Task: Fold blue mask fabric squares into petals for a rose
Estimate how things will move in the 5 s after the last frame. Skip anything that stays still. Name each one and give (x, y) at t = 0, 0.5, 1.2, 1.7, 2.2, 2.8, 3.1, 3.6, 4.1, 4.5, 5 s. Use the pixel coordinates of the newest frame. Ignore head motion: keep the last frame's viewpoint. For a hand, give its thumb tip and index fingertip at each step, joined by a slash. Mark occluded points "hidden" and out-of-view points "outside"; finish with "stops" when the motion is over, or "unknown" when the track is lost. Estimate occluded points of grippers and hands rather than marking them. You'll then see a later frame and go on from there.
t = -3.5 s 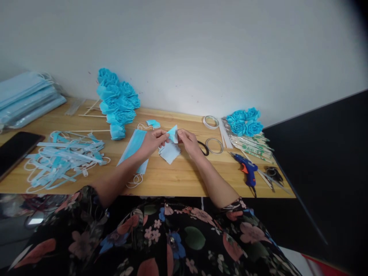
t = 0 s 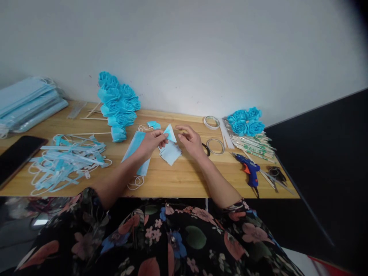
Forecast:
blue mask fabric piece shaped as a petal: (170, 133) (169, 132) (171, 134) (170, 133) (169, 133) (170, 134) (170, 135) (170, 136) (172, 140) stops
left hand: (169, 135)/(166, 141) (170, 135)/(167, 141) (171, 137)/(168, 142) (171, 136)/(166, 141) (171, 136)/(166, 141) (172, 137)/(167, 141) (172, 138)/(168, 142) (171, 138)/(167, 143) (173, 142)/(169, 146) (173, 140)/(168, 144) (173, 143)/(169, 147)
right hand: (178, 135)/(175, 129) (172, 140)/(170, 139) (173, 138)/(172, 128) (171, 142)/(169, 138) (171, 139)/(171, 141) (172, 138)/(172, 129) (172, 139)/(171, 130) (176, 132)/(172, 132) (172, 139)/(173, 138) stops

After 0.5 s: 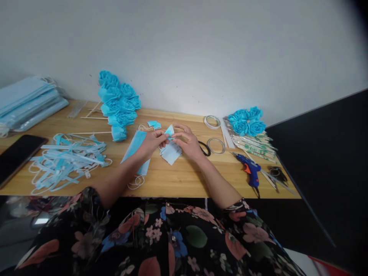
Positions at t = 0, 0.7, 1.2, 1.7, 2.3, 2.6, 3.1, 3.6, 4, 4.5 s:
blue mask fabric piece shaped as a petal: (170, 132) (171, 134) (171, 133) (170, 132) (171, 134) (171, 134) (171, 136) (173, 139) stops
left hand: (171, 135)/(167, 141) (171, 137)/(168, 142) (171, 135)/(166, 140) (171, 135)/(167, 141) (173, 137)/(168, 141) (173, 137)/(168, 142) (172, 138)/(168, 142) (173, 141)/(169, 145) (173, 140)/(169, 144) (173, 143)/(170, 147)
right hand: (172, 139)/(171, 138) (173, 137)/(173, 128) (172, 141)/(169, 137) (172, 139)/(171, 140) (173, 138)/(173, 129) (172, 138)/(171, 129) (177, 132)/(172, 132) (173, 138)/(173, 138) stops

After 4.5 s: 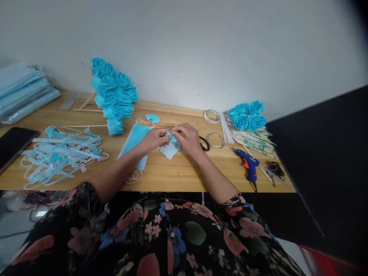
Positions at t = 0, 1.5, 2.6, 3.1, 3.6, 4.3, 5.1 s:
blue mask fabric piece shaped as a petal: (171, 136) (169, 130) (169, 132) (168, 132) (164, 127) (166, 126) (170, 132)
left hand: (172, 137)/(168, 141) (171, 131)/(166, 134) (172, 133)/(167, 134) (171, 132)/(167, 134) (166, 127)/(163, 131) (167, 127)/(164, 132) (172, 131)/(167, 136)
right hand: (172, 131)/(170, 133) (177, 125)/(171, 126) (171, 129)/(174, 134) (188, 118)/(188, 123) (192, 130)/(190, 131) (191, 131)/(190, 133) (179, 127)/(174, 127)

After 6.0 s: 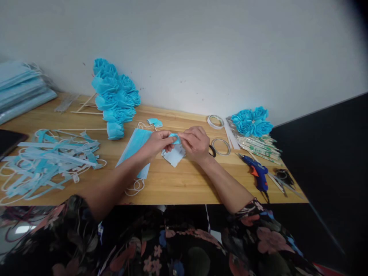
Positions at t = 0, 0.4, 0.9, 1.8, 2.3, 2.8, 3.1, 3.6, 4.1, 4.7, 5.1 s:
blue mask fabric piece shaped as a petal: (174, 139) (174, 138) (175, 137) (176, 139) (177, 134) (178, 132) (179, 132) (181, 139) (176, 133) (172, 129) (173, 130)
left hand: (178, 139)/(173, 143) (177, 138)/(173, 142) (176, 138)/(175, 141) (174, 134)/(172, 142) (181, 141)/(176, 142) (178, 137)/(173, 139) (179, 135)/(173, 141) (180, 143)/(174, 146) (179, 138)/(174, 139) (173, 133)/(170, 137) (173, 133)/(170, 138)
right hand: (181, 136)/(175, 135) (180, 137)/(175, 137) (179, 137)/(175, 136) (181, 135)/(177, 123) (180, 134)/(179, 122) (180, 135)/(176, 125) (180, 134)/(177, 125) (184, 130)/(179, 124) (179, 136)/(176, 124) (198, 135)/(193, 136) (191, 131)/(189, 132)

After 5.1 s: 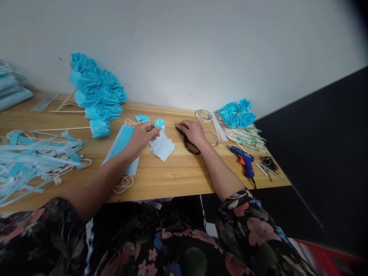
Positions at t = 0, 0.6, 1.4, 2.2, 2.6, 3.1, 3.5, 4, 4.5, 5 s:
blue mask fabric piece shaped as a petal: (160, 124) (161, 125) (165, 130) (165, 130) (164, 130) (164, 128) (167, 129) (166, 130) (169, 136) (165, 125)
left hand: (161, 128)/(158, 133) (162, 128)/(159, 134) (165, 132)/(161, 140) (165, 132)/(161, 140) (166, 130)/(161, 139) (166, 130)/(161, 139) (166, 132)/(163, 135) (165, 131)/(163, 132) (168, 137)/(165, 138) (161, 126)/(158, 135)
right hand: (180, 126)/(178, 127) (180, 126)/(180, 129) (172, 125)/(170, 128) (172, 127)/(168, 130) (170, 128)/(166, 130) (174, 122)/(170, 115) (168, 130)/(165, 119) (167, 127)/(166, 119) (167, 127)/(165, 121) (167, 131)/(165, 119)

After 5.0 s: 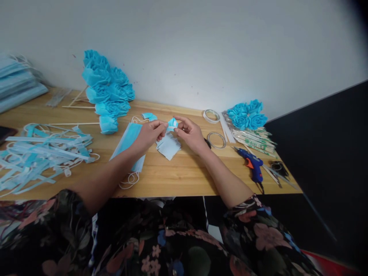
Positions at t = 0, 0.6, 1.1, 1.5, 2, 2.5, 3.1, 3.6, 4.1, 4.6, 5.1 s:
blue mask fabric piece shaped as a petal: (172, 124) (171, 123) (157, 104) (163, 117) stops
pale blue mask fabric square: hidden hidden (161, 135) (161, 135) (161, 135) (161, 135) (161, 135) (159, 137) (166, 132) (175, 124) (172, 131)
left hand: (168, 124)/(164, 133) (171, 126)/(165, 128) (153, 109)/(150, 109) (148, 111)/(150, 110) (138, 127)/(142, 127) (143, 115)/(148, 110) (158, 119)/(159, 117) (162, 130)/(160, 131) unknown
right hand: (174, 130)/(172, 118) (175, 127)/(173, 117) (179, 126)/(173, 117) (181, 124)/(175, 116) (180, 125)/(174, 118) (180, 126)/(173, 121) (177, 128)/(170, 124) (170, 134)/(166, 135) (185, 116)/(180, 114) (177, 124)/(178, 126) (177, 127)/(175, 122)

